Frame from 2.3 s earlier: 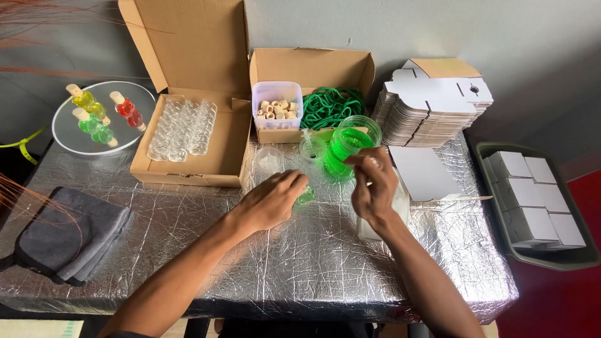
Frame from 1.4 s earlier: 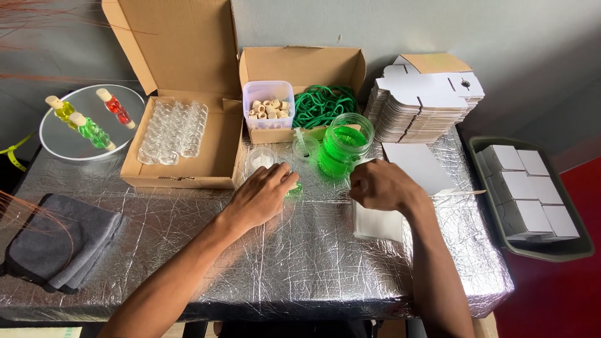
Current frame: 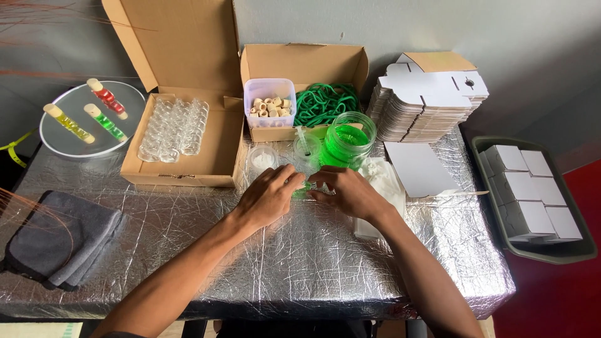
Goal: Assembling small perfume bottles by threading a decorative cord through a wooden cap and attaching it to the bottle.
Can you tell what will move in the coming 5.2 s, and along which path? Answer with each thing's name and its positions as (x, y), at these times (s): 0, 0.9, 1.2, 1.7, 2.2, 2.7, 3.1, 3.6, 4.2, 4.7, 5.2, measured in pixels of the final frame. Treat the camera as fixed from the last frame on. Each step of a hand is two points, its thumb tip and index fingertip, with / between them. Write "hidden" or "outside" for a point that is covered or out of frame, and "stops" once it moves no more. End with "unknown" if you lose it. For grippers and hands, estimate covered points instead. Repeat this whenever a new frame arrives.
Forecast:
green cord: hidden hidden hidden hidden hidden hidden hidden hidden hidden (342, 71) (369, 51)
left hand: (287, 183)/(303, 184) (285, 182)/(299, 182) (282, 180)/(293, 175) (284, 178)/(283, 178) (259, 154)/(256, 159) (259, 148)/(260, 141) (295, 177)/(290, 151) (277, 189)/(281, 189) (271, 193)/(274, 192) (279, 185)/(284, 174) (286, 206)/(292, 188)
right hand: (310, 194)/(307, 184) (319, 185)/(311, 180) (317, 159)/(308, 153) (283, 97)/(276, 101) (284, 114)/(279, 104) (275, 99)/(273, 94) (281, 166)/(286, 160) (293, 172)/(287, 166) (344, 103)/(341, 93) (346, 50)/(344, 51) (405, 25)/(412, 15)

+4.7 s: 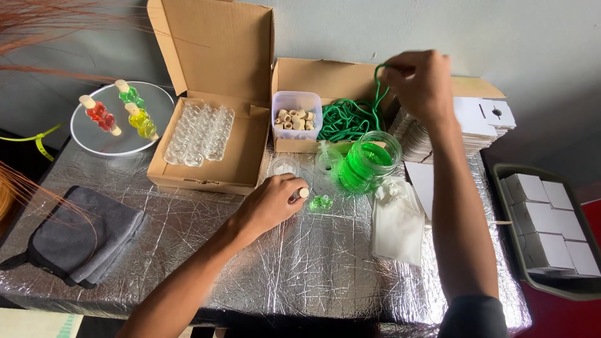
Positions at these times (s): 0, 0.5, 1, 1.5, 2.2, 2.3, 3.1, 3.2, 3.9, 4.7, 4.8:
wooden bottle cap: (303, 192) (322, 215) (332, 234) (338, 231) (335, 214) (338, 217) (331, 200) (331, 198) (332, 199) (336, 211) (338, 214)
green cord: (377, 94) (427, 87) (365, 212) (374, 222) (374, 222) (374, 222) (345, 211) (343, 208) (360, 215) (354, 229) (357, 232)
left hand: (302, 200)/(307, 189) (320, 228)/(328, 211) (330, 249)/(340, 240) (338, 246)/(344, 230) (338, 226)/(340, 212) (342, 228)/(343, 212) (333, 209)/(335, 194) (332, 208)/(333, 192) (332, 205)/(340, 195) (330, 208)/(346, 205) (331, 211)/(348, 207)
right hand: (383, 73)/(381, 74) (469, 66)/(474, 56) (407, 205)/(401, 198) (351, 232)/(332, 204) (366, 229)/(348, 199) (355, 232)/(337, 197) (347, 206)/(345, 217) (346, 205)/(345, 218) (337, 212)/(336, 217) (340, 217)/(333, 221) (339, 222)/(336, 224)

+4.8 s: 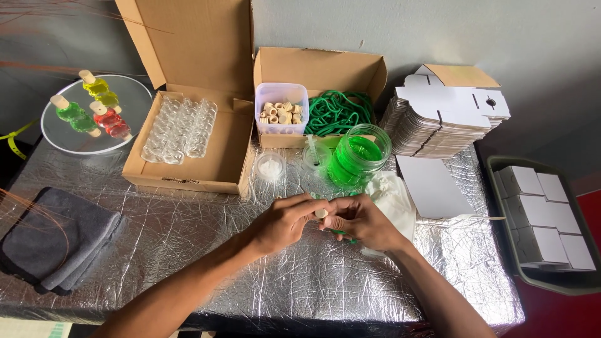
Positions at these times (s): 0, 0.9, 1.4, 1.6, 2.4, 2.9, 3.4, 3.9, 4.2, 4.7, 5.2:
wooden bottle cap: (321, 213) (290, 174) (297, 185) (308, 195) (308, 193) (312, 195) (315, 199) (321, 205) (321, 206) (321, 211) (317, 212)
green cord: (341, 233) (322, 192) (354, 209) (350, 214) (401, 203) (404, 206) (403, 206) (403, 206) (401, 206) (400, 205) (395, 205)
left hand: (314, 210)/(331, 206) (291, 178)/(298, 170) (296, 191)/(303, 185) (308, 201)/(315, 194) (309, 201)/(313, 192) (316, 203)/(318, 191) (320, 207)/(321, 194) (324, 215)/(324, 199) (326, 218)/(325, 201) (325, 221)/(325, 205) (320, 219)/(325, 204)
right hand: (321, 222)/(319, 224) (348, 203)/(344, 204) (366, 199)/(361, 182) (337, 224)/(334, 202) (328, 207)/(328, 204) (333, 204)/(335, 205) (330, 207)/(335, 207) (325, 212)/(330, 212) (326, 209)/(328, 213) (327, 214)/(325, 210) (333, 213)/(317, 203)

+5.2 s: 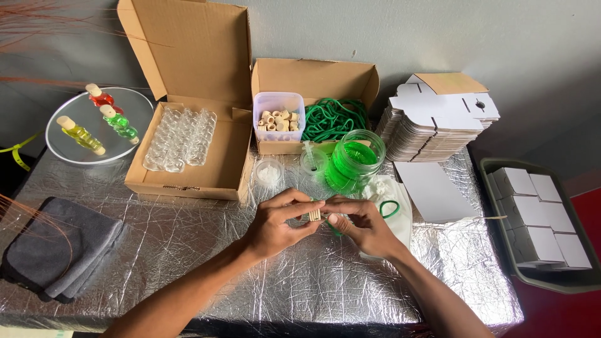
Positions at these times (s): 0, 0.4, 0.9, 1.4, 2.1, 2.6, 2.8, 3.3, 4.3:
green cord: (389, 206) (381, 207) (380, 202) (381, 201) (381, 202) (380, 202) (380, 202) (340, 228) (326, 234)
left hand: (317, 221)/(322, 206) (312, 213)/(320, 200) (312, 217)/(317, 203) (316, 222)/(315, 213) (316, 223)/(316, 215) (317, 223)/(317, 213) (316, 221)/(316, 211) (323, 225)/(319, 221) (318, 227)/(321, 227)
right hand: (329, 215)/(314, 206) (325, 222)/(308, 199) (317, 220)/(319, 209) (318, 218)/(320, 214) (323, 218)/(324, 215) (325, 216)/(325, 213) (329, 210)/(326, 204) (337, 203)/(334, 203) (317, 245)/(315, 186)

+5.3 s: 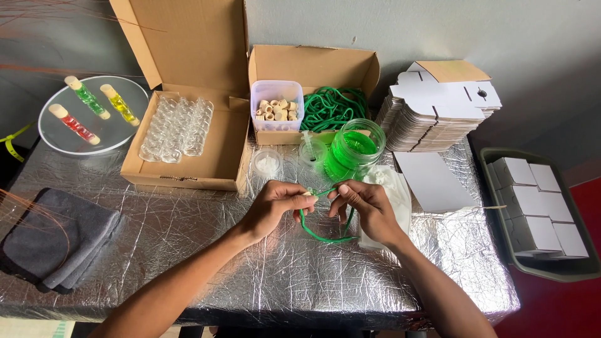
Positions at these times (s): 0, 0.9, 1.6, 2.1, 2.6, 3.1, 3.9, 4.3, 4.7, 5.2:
wooden bottle cap: (308, 196) (290, 174) (269, 211) (309, 252) (279, 233) (277, 236) (284, 230) (287, 228) hidden hidden
green cord: (322, 237) (312, 202) (299, 205) (297, 256) (318, 195) (300, 199) (332, 191) (327, 202) (313, 204) (304, 198)
left hand: (313, 198)/(314, 210) (287, 164)/(305, 190) (265, 161)/(293, 200) (329, 224)/(333, 209) (308, 196)/(311, 201) (314, 200)/(319, 202) (317, 198)/(321, 207) (313, 200)/(315, 204) (321, 212)/(323, 213) (316, 201)/(321, 204)
right hand: (340, 186)/(326, 199) (313, 228)/(316, 241) (334, 203)/(316, 207) (322, 221)/(313, 216) (335, 198)/(331, 190) (331, 203)/(323, 179) (364, 174)/(363, 175) (363, 180)/(363, 182) (330, 206)/(328, 206) (329, 199)/(336, 189)

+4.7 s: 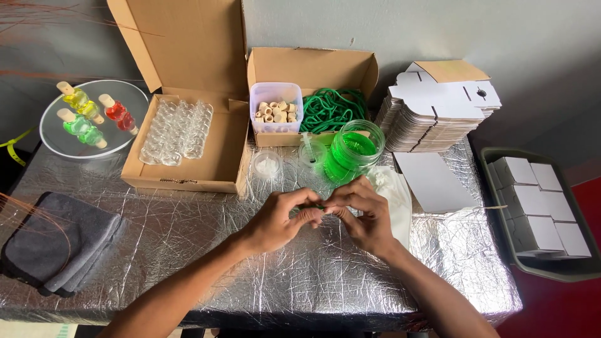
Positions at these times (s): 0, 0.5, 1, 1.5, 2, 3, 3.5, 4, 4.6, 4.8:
green cord: (312, 206) (302, 200) (300, 206) (298, 209) (298, 204) (300, 210) (288, 231) (292, 234) (287, 236) (320, 213)
left hand: (320, 214)/(322, 215) (314, 203)/(320, 206) (315, 205)/(320, 208) (315, 206)/(317, 207) (312, 203)/(315, 204) (318, 212)/(321, 215) (313, 208)/(313, 224) (316, 218)/(319, 227) stops
right hand: (328, 208)/(327, 208) (327, 201)/(334, 191) (323, 206)/(323, 199) (326, 204)/(327, 204) (343, 192)/(333, 185) (327, 206)/(327, 205) (320, 208)/(318, 214) (325, 211)/(319, 213) stops

